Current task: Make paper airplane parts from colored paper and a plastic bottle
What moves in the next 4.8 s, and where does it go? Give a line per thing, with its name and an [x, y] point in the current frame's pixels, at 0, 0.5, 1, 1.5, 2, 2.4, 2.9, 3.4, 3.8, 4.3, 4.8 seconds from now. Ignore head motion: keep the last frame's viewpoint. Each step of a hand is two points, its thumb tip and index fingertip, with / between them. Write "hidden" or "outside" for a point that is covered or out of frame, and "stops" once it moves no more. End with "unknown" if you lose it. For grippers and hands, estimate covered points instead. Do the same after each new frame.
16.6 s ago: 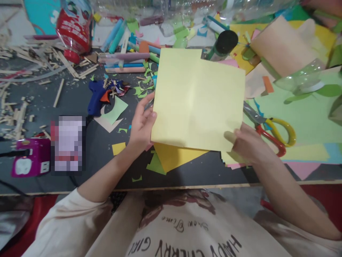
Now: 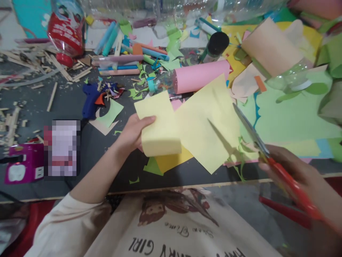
small pale yellow paper rectangle: [159, 125] [166, 131] [172, 137] [161, 132] [171, 121] [177, 131] [175, 135] stops
scissors with red and yellow handles: [268, 158] [252, 129] stops
left hand: [158, 117]/[158, 117] [166, 120]/[165, 119] [165, 113]/[167, 108] [158, 110]/[157, 104] [167, 123]/[166, 107] [178, 130]/[173, 108] [175, 129]/[172, 117] [169, 123]/[169, 117] [168, 121]/[168, 115] stops
right hand: [257, 164]/[253, 153] [252, 133]/[256, 120] [174, 135]/[178, 110] [170, 155]/[169, 149] [182, 123]/[187, 135] [184, 120]/[186, 121] [181, 120]/[189, 130] [182, 121]/[191, 126] stops

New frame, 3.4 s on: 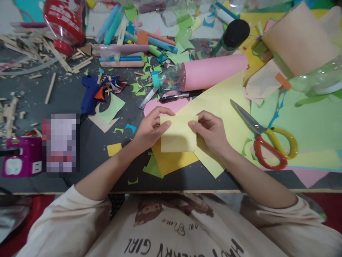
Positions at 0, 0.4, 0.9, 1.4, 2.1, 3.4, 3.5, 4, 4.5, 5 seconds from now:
small pale yellow paper rectangle: [179, 133] [179, 134] [179, 133] [179, 134] [179, 134] [179, 133] [179, 133] [179, 134] [177, 147] [183, 119]
left hand: [173, 123]/[173, 116] [173, 121]/[173, 114] [172, 120]/[175, 114] [172, 119]/[176, 114] [172, 120]/[176, 112] [171, 118]/[175, 110] [170, 118]/[176, 113] [169, 119]/[178, 116] [173, 129]/[183, 128] [168, 117]/[161, 95]
right hand: [188, 122]/[197, 127] [188, 120]/[198, 127] [188, 120]/[198, 128] [189, 119]/[199, 128] [189, 119]/[199, 129] [189, 119]/[198, 128] [189, 119]/[198, 128] [191, 119]/[197, 130] [183, 132]/[187, 138] [199, 113]/[204, 123]

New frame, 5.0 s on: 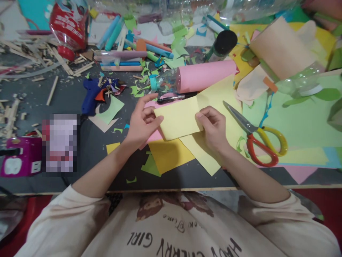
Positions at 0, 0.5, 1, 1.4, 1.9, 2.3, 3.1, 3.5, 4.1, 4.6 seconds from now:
small pale yellow paper rectangle: [179, 119] [178, 113] [180, 111] [181, 111] [181, 111] [183, 108] [185, 108] stops
left hand: [165, 117]/[158, 97] [163, 112]/[152, 100] [159, 112]/[162, 111] [160, 113]/[165, 108] [162, 116]/[163, 102] [164, 114]/[166, 114] [168, 123]/[169, 104] [168, 125]/[167, 98] [170, 131]/[169, 95] [169, 127]/[163, 88]
right hand: [194, 113]/[199, 122] [192, 113]/[199, 123] [194, 112]/[200, 122] [195, 112]/[200, 121] [195, 111]/[201, 120] [197, 109]/[202, 119] [199, 107]/[205, 117] [199, 108]/[204, 117] [200, 107]/[206, 116] [201, 106]/[208, 115]

